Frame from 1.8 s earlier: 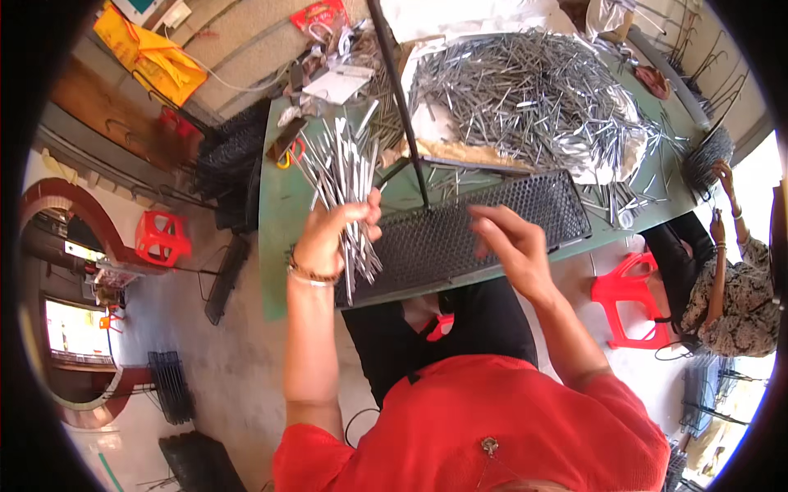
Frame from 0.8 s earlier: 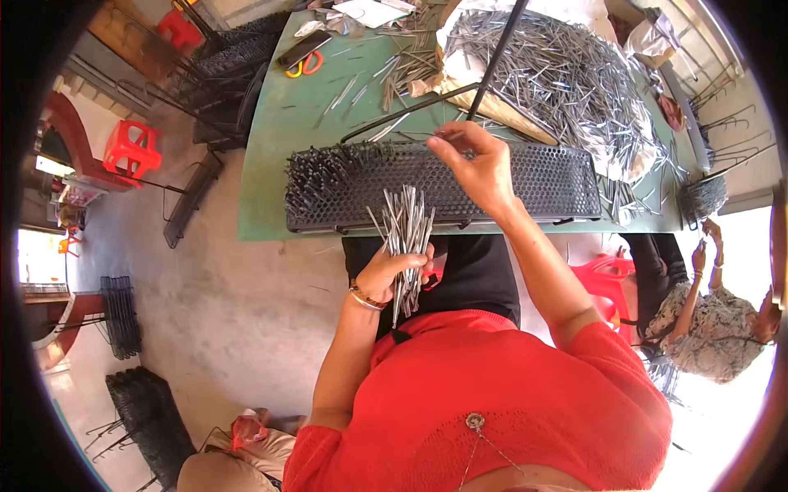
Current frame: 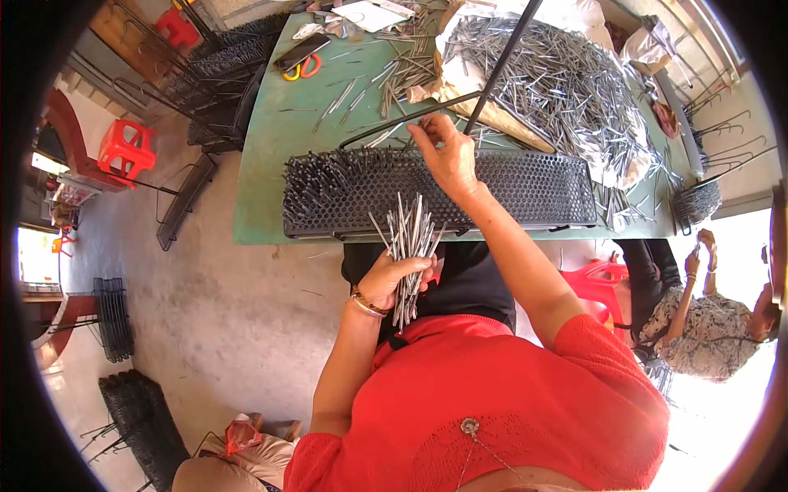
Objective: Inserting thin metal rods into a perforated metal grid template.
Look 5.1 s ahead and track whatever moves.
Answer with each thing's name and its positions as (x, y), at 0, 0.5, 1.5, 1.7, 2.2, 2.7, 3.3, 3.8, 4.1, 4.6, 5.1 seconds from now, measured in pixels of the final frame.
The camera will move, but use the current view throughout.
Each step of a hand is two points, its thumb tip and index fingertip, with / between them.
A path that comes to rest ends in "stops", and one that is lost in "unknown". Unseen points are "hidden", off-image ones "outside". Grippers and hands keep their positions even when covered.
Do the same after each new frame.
bundle of thin metal rods: (408, 253) (410, 253) (410, 255) (411, 255) (409, 256) (405, 256) (399, 256) (398, 273) (400, 260) stops
right hand: (412, 131)/(425, 125) (401, 142)/(413, 131) (403, 149)/(408, 136) (391, 167)/(396, 157) (395, 140)/(395, 130) (383, 140)/(382, 126) (372, 157)/(370, 148) (396, 257)/(388, 252) (374, 188)/(371, 185) (379, 136)/(379, 129) (375, 155)/(372, 147)

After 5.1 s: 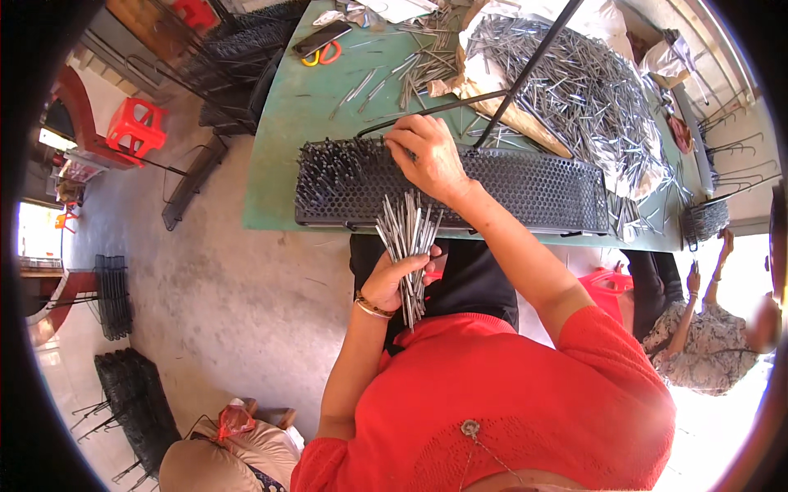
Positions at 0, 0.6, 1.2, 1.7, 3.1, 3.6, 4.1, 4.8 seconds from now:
thin metal rod: hidden hidden hidden hidden (412, 217) (426, 146) (416, 135) hidden
right hand: (395, 146)/(393, 138) (389, 144)/(388, 138) (385, 156)/(380, 151) (386, 155)/(386, 146) (414, 207)/(416, 206) (434, 132)/(435, 126) (423, 129)/(425, 119) (411, 148)/(407, 135)

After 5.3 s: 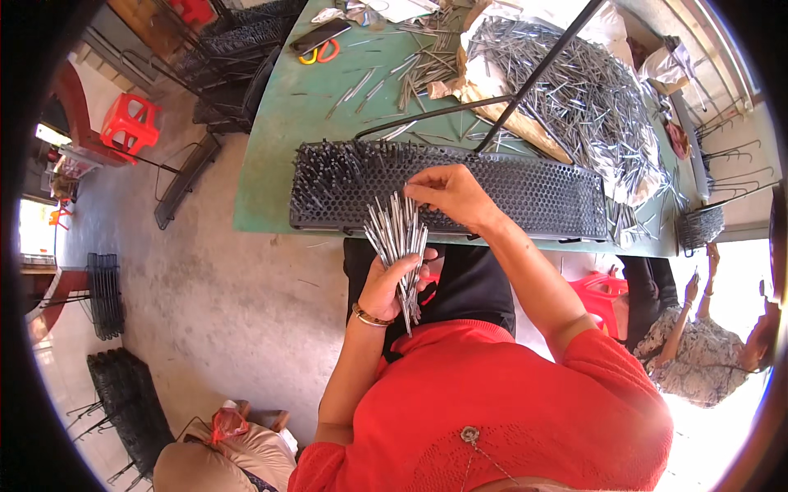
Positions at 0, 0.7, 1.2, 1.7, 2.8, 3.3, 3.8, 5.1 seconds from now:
thin metal rod: hidden (414, 202) (402, 148) (399, 147) hidden hidden hidden hidden
right hand: (409, 192)/(408, 192) (416, 169)/(414, 167) (401, 134)/(404, 123) (396, 136)/(398, 125) (393, 152)/(394, 141) (397, 155)/(398, 144) (410, 172)/(414, 165) (389, 175)/(398, 166)

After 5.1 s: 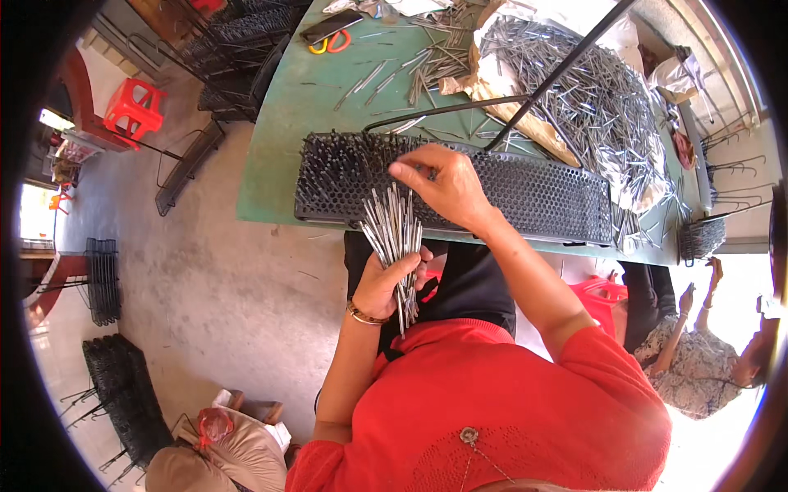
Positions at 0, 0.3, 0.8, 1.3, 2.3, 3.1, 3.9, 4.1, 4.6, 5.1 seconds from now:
thin metal rod: hidden (402, 208) (404, 171) (402, 147) hidden hidden hidden hidden hidden hidden
right hand: (398, 170)/(407, 161) (404, 179)/(403, 182) (411, 135)/(411, 138) (409, 133)/(413, 126) (400, 153)/(403, 147) (409, 173)/(411, 171) (373, 146)/(375, 130) (369, 160)/(369, 145) (401, 186)/(402, 192) (392, 142)/(389, 124)

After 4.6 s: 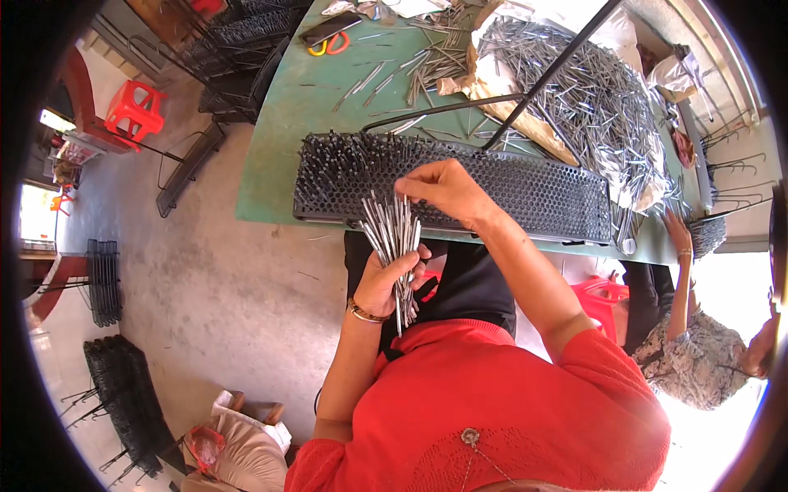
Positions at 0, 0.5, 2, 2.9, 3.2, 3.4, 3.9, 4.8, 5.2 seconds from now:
bundle of thin metal rods: (395, 253) (397, 254) (418, 218) (439, 272) (420, 252) (414, 252) (415, 250) (424, 249) (427, 252)
thin metal rod: hidden hidden hidden (458, 191) (438, 134) hidden hidden hidden hidden
thin metal rod: hidden hidden hidden hidden hidden hidden hidden (461, 170) (452, 140)
left hand: (413, 255)/(415, 241) (413, 253)/(417, 242) (452, 218)/(442, 198) (457, 281)/(463, 265) (441, 259)/(443, 247) (437, 260)/(439, 253) (434, 259)/(439, 247) (445, 256)/(447, 242) (447, 254)/(449, 238)
right hand: (399, 186)/(401, 192) (389, 143)/(386, 125) (452, 205)/(421, 196) (462, 176)/(454, 168) (447, 134)/(454, 112) (435, 131)/(439, 110) (438, 149)/(440, 135) (470, 152)/(467, 150) (462, 130)/(463, 121)

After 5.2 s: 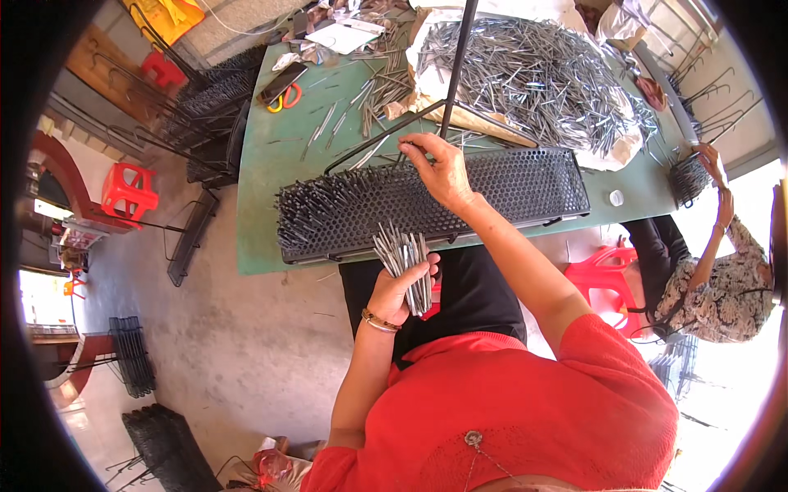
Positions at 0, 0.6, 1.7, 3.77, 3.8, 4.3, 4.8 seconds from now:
right hand: (405, 148)/(404, 140) (399, 159)/(395, 147) (404, 203)/(405, 207) (417, 200)/(420, 190) (416, 211)/(420, 204) (438, 156)/(439, 152) (429, 152)/(432, 140)

